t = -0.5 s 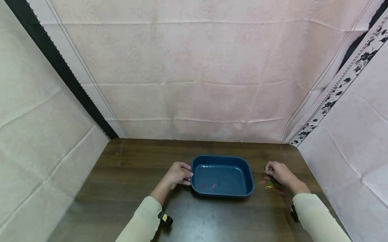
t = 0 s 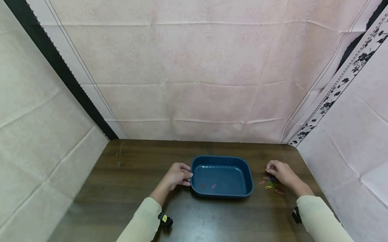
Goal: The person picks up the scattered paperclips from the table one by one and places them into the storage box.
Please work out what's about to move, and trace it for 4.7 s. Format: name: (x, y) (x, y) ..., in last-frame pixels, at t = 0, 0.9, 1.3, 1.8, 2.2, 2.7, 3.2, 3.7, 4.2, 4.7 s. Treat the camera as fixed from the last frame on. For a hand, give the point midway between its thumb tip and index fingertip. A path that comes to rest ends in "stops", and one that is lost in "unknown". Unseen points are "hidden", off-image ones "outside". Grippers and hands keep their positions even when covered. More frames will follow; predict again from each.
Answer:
yellow paperclip: (266, 170) (255, 162) (247, 160) (239, 163) (230, 164) (221, 167) (212, 169) (207, 173) (202, 177) (202, 180)
right hand: (266, 171) (255, 163) (247, 160) (238, 163) (230, 164) (220, 166) (211, 169) (205, 173) (201, 177) (200, 180)

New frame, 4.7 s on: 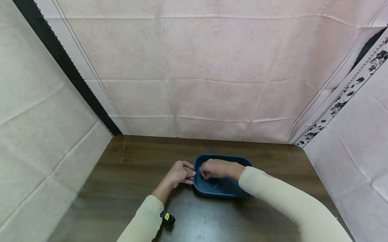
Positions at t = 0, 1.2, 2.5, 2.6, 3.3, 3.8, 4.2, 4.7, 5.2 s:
right hand: (203, 179) (202, 180) (213, 170) (214, 170) (229, 164) (240, 162) (246, 161) (258, 162) (269, 166)

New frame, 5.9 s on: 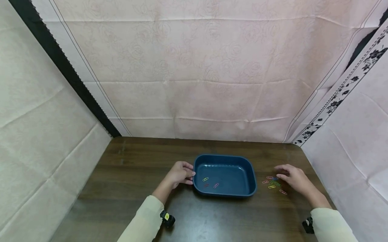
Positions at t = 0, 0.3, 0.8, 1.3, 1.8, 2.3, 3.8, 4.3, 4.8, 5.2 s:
red paperclip: (276, 177) (276, 177) (276, 177) (277, 177) (278, 177) (279, 177) (259, 165) (251, 164) (239, 164) (231, 167)
right hand: (274, 173) (275, 175) (277, 177) (278, 177) (279, 177) (279, 177) (258, 165) (249, 164) (239, 163) (230, 166)

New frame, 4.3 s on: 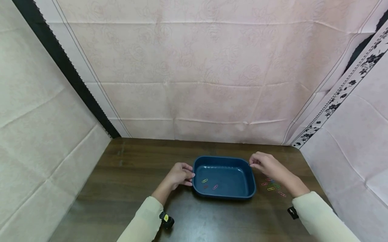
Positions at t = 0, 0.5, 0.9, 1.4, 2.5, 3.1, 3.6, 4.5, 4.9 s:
red paperclip: (250, 166) (239, 165) (230, 168) (221, 172) (214, 177) stops
right hand: (249, 166) (238, 165) (229, 168) (221, 172) (212, 178) (209, 180) (209, 181) (211, 177) (213, 174)

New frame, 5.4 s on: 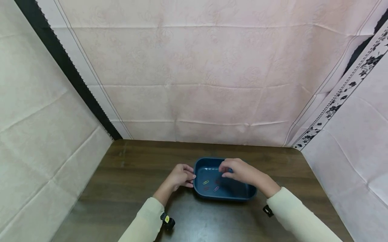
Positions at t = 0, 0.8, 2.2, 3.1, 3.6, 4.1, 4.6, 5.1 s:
right hand: (219, 175) (235, 172) (270, 171) (268, 180) stops

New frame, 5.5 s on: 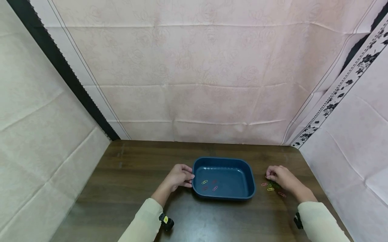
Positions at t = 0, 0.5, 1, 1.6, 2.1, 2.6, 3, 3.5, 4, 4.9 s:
pink paperclip: (266, 177) (263, 173) (257, 170) (245, 166) (233, 167) (223, 167) (218, 168) (211, 171) (206, 173) (203, 176)
right hand: (266, 177) (263, 173) (257, 169) (244, 166) (232, 166) (223, 167) (217, 169) (210, 171) (206, 173) (201, 176)

